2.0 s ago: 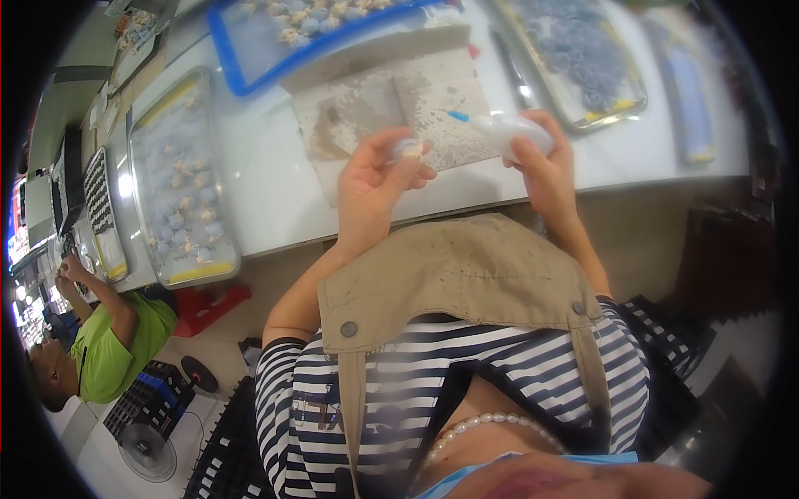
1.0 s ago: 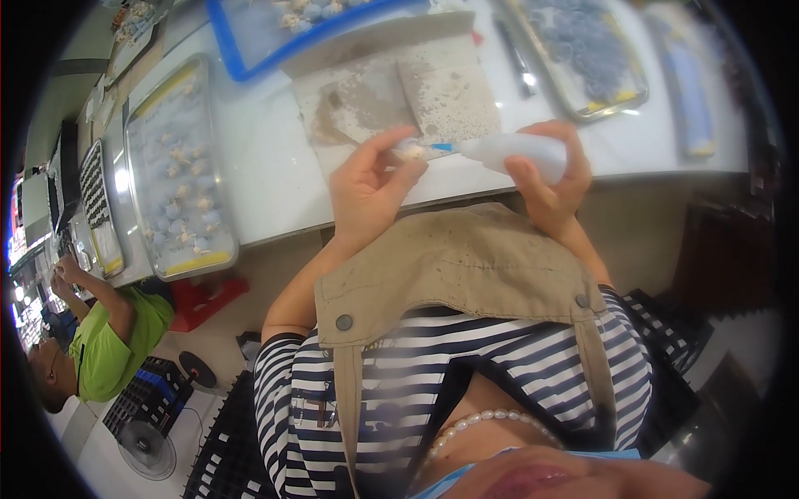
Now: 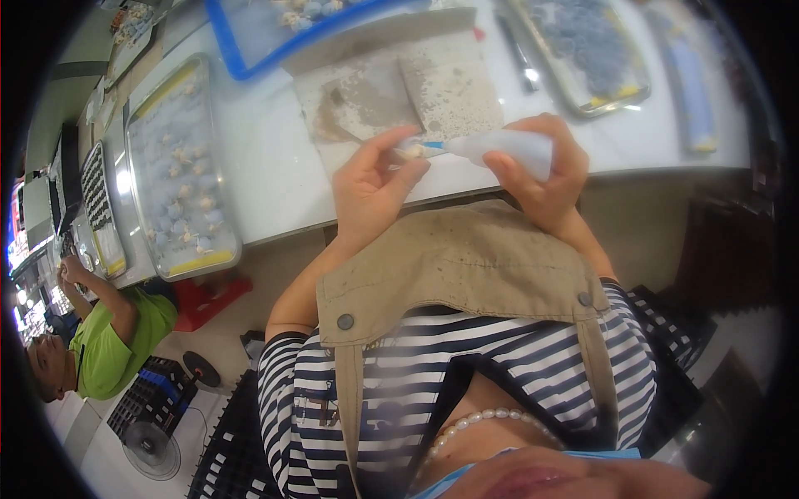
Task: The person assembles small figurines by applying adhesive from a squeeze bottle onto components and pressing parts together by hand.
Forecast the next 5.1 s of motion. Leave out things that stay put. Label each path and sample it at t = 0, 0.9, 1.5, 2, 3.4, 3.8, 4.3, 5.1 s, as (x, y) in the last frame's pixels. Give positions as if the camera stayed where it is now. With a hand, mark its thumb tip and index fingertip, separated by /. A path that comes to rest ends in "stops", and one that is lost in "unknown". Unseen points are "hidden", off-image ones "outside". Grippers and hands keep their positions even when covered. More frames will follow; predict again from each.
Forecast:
white squeeze glue bottle with blue tip: (509, 151) (516, 148) (507, 143) (457, 103) (462, 108) stops
small blue and cream figurine: (409, 148) (414, 147) (406, 146) (412, 153) (423, 175) (428, 161) (417, 132) (427, 146)
small pale blue plastic part: hidden hidden hidden hidden hidden (532, 50) (432, 132) (435, 145)
left hand: (423, 166)/(411, 129) (419, 158)/(412, 132) (412, 152)/(402, 128) (414, 162)/(411, 134) (429, 187)/(427, 154) (434, 171)/(426, 143) (433, 150)/(424, 111) (437, 160)/(432, 126)
right hand: (486, 155)/(510, 132) (498, 149)/(523, 131) (491, 144)/(512, 127) (474, 94)/(478, 88) (567, 36)/(560, 26) (541, 64)/(544, 47) (454, 138)/(455, 131) (457, 157)/(457, 142)

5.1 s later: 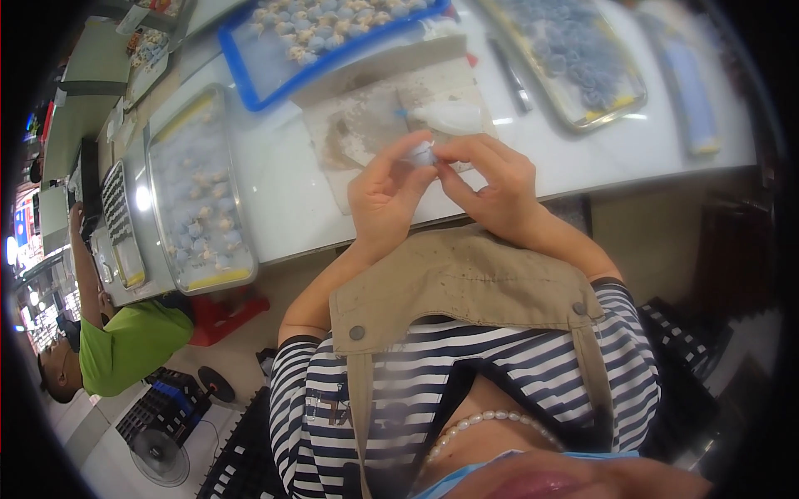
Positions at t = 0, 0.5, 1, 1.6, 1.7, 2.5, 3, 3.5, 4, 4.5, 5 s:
white squeeze glue bottle with blue tip: (449, 117) (449, 117) (449, 117) (449, 117) (449, 117) (449, 117) (430, 110) (446, 120) (501, 95) (521, 119) (517, 147)
small blue and cream figurine: (418, 156) (424, 159) (437, 169) (449, 181) (449, 182) (437, 179) hidden hidden hidden hidden hidden
small pale blue plastic part: (426, 155) (431, 157) (445, 169) (457, 180) (457, 180) (443, 177) hidden hidden hidden hidden hidden
small blue and cream figurine: hidden hidden hidden hidden hidden hidden hidden (261, 37) (450, 153) (418, 139) (428, 154)
left hand: (429, 169)/(423, 136) (437, 170)/(431, 143) (444, 183)/(441, 149) (453, 192)/(454, 163) (451, 192)/(452, 163) (438, 192)/(442, 164) (210, 127)/(208, 117) (268, 48)/(269, 28) (441, 151)/(444, 126) (413, 143)/(418, 121) (433, 164)/(427, 138)
right hand: (448, 165)/(446, 150) (456, 167)/(453, 155) (463, 167)/(458, 132) (457, 194)/(436, 155) (454, 193)/(433, 155) (453, 173)/(426, 150) (448, 119)/(447, 88) (447, 135)/(456, 106) (492, 106)/(497, 92) (530, 120)/(520, 106) (512, 149)/(530, 133)

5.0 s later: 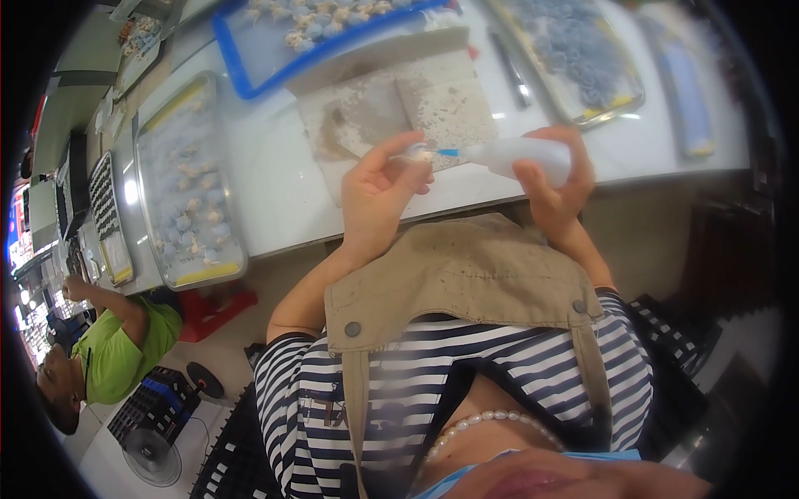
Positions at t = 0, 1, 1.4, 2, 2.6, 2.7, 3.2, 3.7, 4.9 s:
white squeeze glue bottle with blue tip: (526, 157) (520, 156) (516, 151) (490, 114) (450, 109) stops
small blue and cream figurine: (418, 155) (420, 156) (419, 154) (402, 156) (422, 161) (430, 161) (478, 165) (441, 160) (427, 150)
small pale blue plastic part: hidden hidden hidden hidden hidden hidden hidden (453, 148) (433, 152)
left hand: (424, 167)/(418, 137) (424, 168)/(420, 141) (421, 163)/(420, 140) (393, 164)/(395, 135) (417, 167)/(422, 138) (435, 182)/(434, 145) (477, 175)/(486, 142) (432, 168)/(449, 136) (435, 171)/(426, 121)
right hand: (515, 154)/(536, 137) (507, 155)/(524, 140) (503, 150)/(520, 138) (493, 108)/(496, 109) (546, 22)/(546, 12) (554, 24)/(548, 10) (487, 139)/(479, 120) (464, 167)/(448, 134) (455, 167)/(455, 144)

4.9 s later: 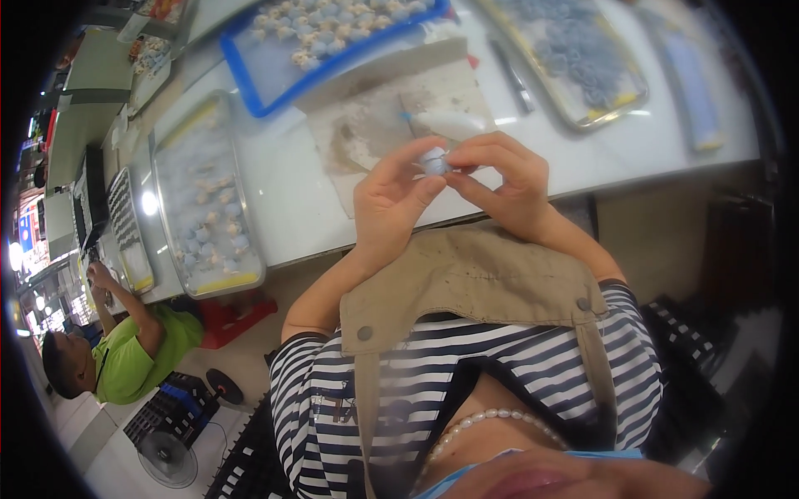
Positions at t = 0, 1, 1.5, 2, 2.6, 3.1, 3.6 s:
small blue and cream figurine: (433, 162) (443, 181) (460, 187) (450, 182) (477, 177) hidden hidden
small pale blue plastic part: (438, 163) (451, 181) (467, 186) (457, 182) (484, 176) hidden hidden
left hand: (440, 181)/(431, 138) (448, 198)/(447, 157) (462, 202)/(468, 168) (453, 201)/(456, 169) (478, 194)/(480, 165) (235, 143)/(226, 132) (303, 57)/(308, 38)
right hand: (458, 176)/(457, 156) (459, 189)/(457, 129) (467, 201)/(444, 159) (467, 197)/(435, 158) (498, 182)/(464, 149) (474, 127)/(472, 102) (465, 141)/(472, 107)

